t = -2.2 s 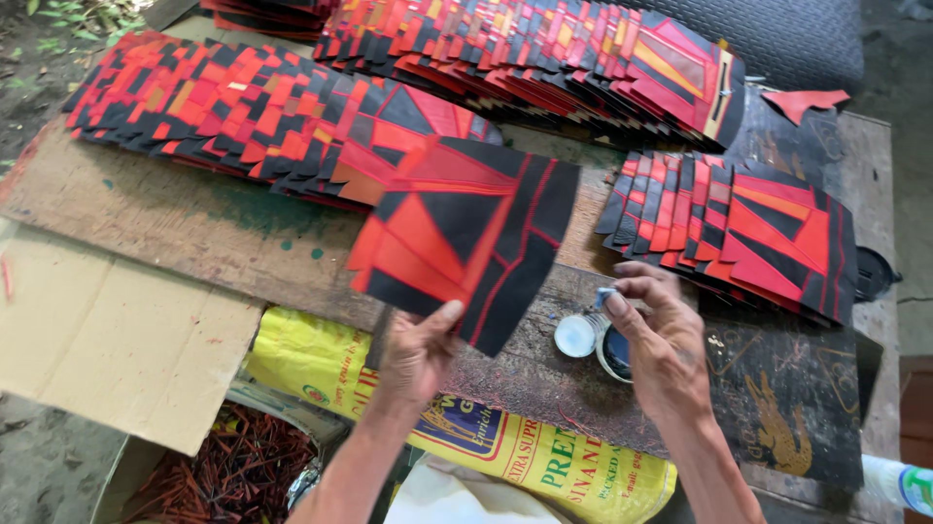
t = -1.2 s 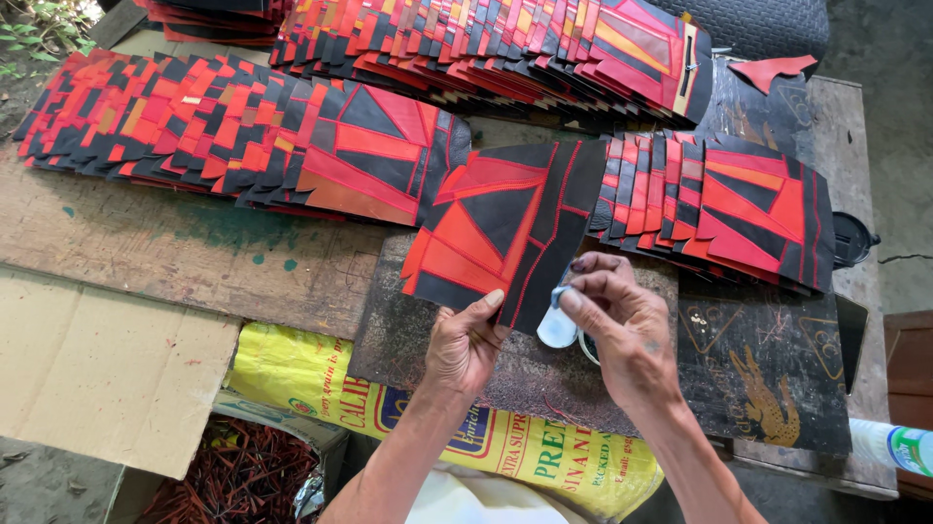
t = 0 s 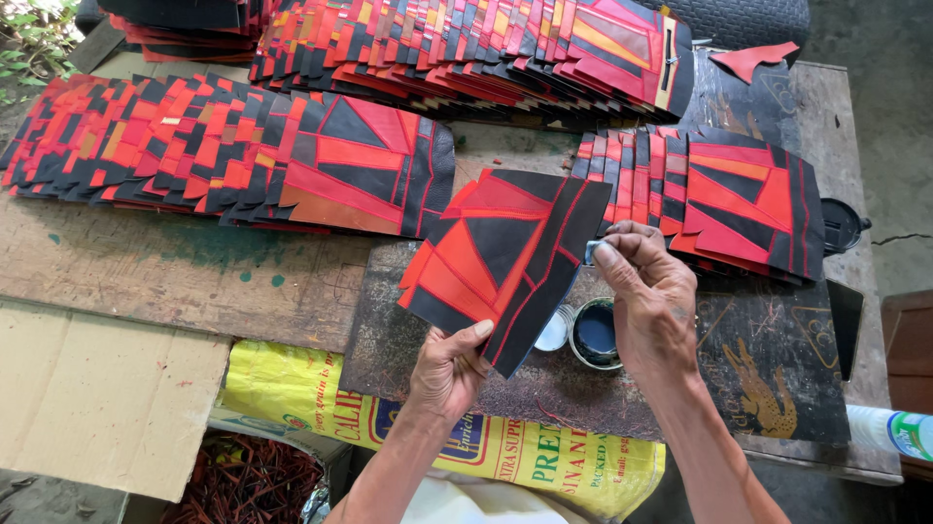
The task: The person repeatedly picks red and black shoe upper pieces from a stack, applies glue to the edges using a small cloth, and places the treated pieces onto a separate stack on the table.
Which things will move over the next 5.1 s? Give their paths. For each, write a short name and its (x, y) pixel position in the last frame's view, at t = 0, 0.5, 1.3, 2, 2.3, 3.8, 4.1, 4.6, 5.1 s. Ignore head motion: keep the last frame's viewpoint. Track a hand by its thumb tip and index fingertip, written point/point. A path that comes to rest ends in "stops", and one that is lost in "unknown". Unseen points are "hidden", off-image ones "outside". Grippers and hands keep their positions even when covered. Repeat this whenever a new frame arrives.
red and black shoe upper piece: (503, 265) (508, 284) (501, 280) (493, 261) (376, 176) (379, 169) (381, 167) (388, 159) (388, 159)
small blue glue cloth: (592, 252) (614, 236) (607, 245) (575, 281) (647, 270) hidden hidden (638, 259) (656, 263)
left hand: (478, 329)/(479, 303) (474, 341)/(479, 320) (467, 340)/(474, 314) (470, 323)/(471, 291) (403, 240)/(385, 219) (378, 216)/(375, 214) (378, 217)/(376, 218) (459, 214)/(464, 204) (583, 186)/(570, 195)
right hand: (601, 257)/(599, 254) (628, 236)/(622, 228) (622, 246)/(613, 237) (576, 292)/(573, 289) (650, 279)/(647, 272) (523, 339)/(515, 323) (516, 342)/(511, 321) (641, 270)/(644, 252) (668, 270)/(668, 254)

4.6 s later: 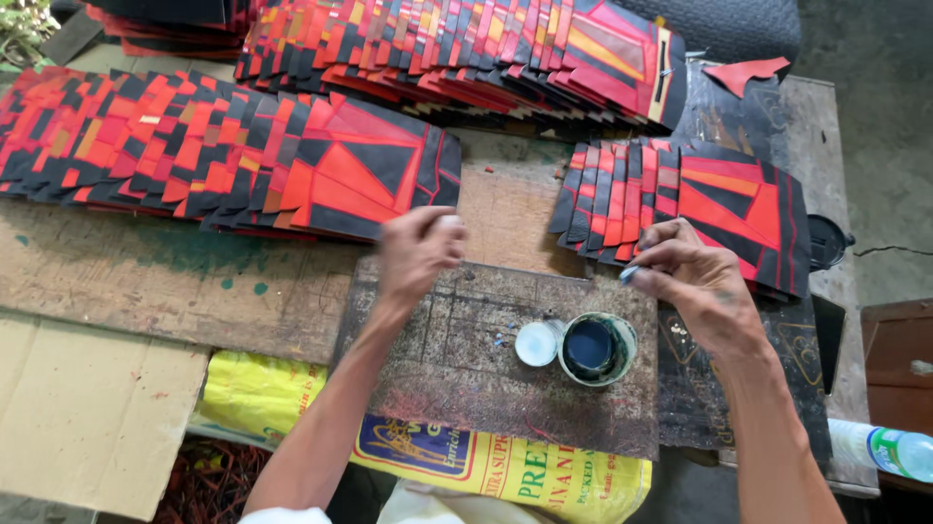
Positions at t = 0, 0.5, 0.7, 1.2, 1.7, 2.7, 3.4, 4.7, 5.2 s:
red and black shoe upper piece with orange stripe: hidden (581, 182) (600, 151) (308, 206) (324, 274) (474, 307) (479, 313) (485, 291) (491, 271)
small blue glue cloth: (628, 274) (646, 277) (645, 279) (652, 285) (638, 288) (587, 255) (600, 256) (573, 282) (563, 284)
left hand: (449, 222)/(455, 211) (574, 195)/(561, 204) (581, 143)/(568, 155) (174, 222)/(194, 207) (286, 309)/(291, 312) (430, 355)/(454, 332) (431, 359)/(449, 320) (447, 335)/(469, 322) (456, 321)/(479, 304)
right hand: (631, 285)/(635, 267) (658, 284)/(658, 267) (656, 286)/(657, 270) (664, 295)/(663, 276) (648, 299)/(648, 280) (600, 256)/(582, 239) (624, 258)/(605, 245) (586, 291)/(581, 280) (577, 289)/(573, 284)

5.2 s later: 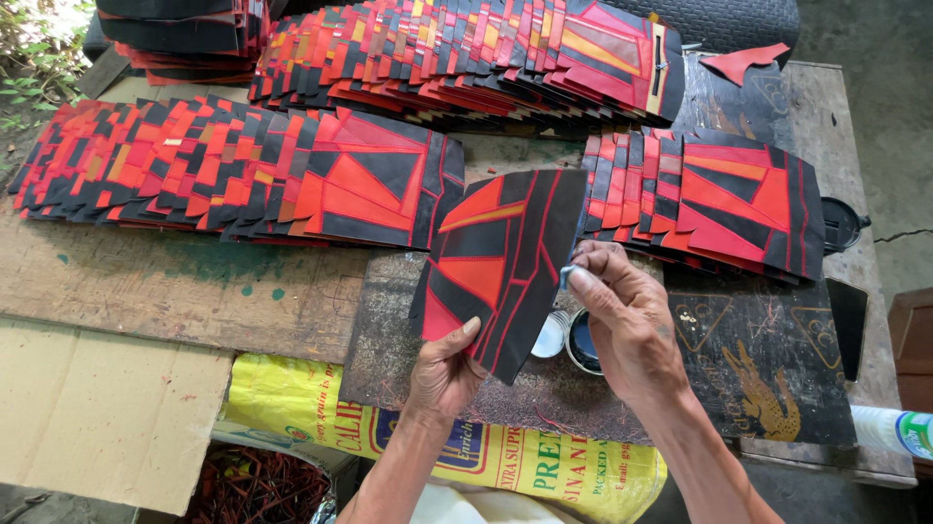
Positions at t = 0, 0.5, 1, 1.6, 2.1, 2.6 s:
red and black shoe upper piece with orange stripe: (499, 269) (503, 246) (499, 237) (493, 230) (508, 248) (465, 204)
small blue glue cloth: (566, 275) (557, 283) (547, 298) (541, 313) (582, 255) (562, 324)
left hand: (466, 319)/(488, 302) (478, 305)/(493, 291) (477, 296)/(490, 277) (473, 287)/(485, 272) (478, 304)/(492, 279) (443, 270)/(454, 254)
right hand: (579, 279)/(576, 275) (569, 289)/(565, 284) (556, 306)/(558, 301) (545, 318)/(550, 315) (592, 260)/(593, 257) (566, 339)/(570, 329)

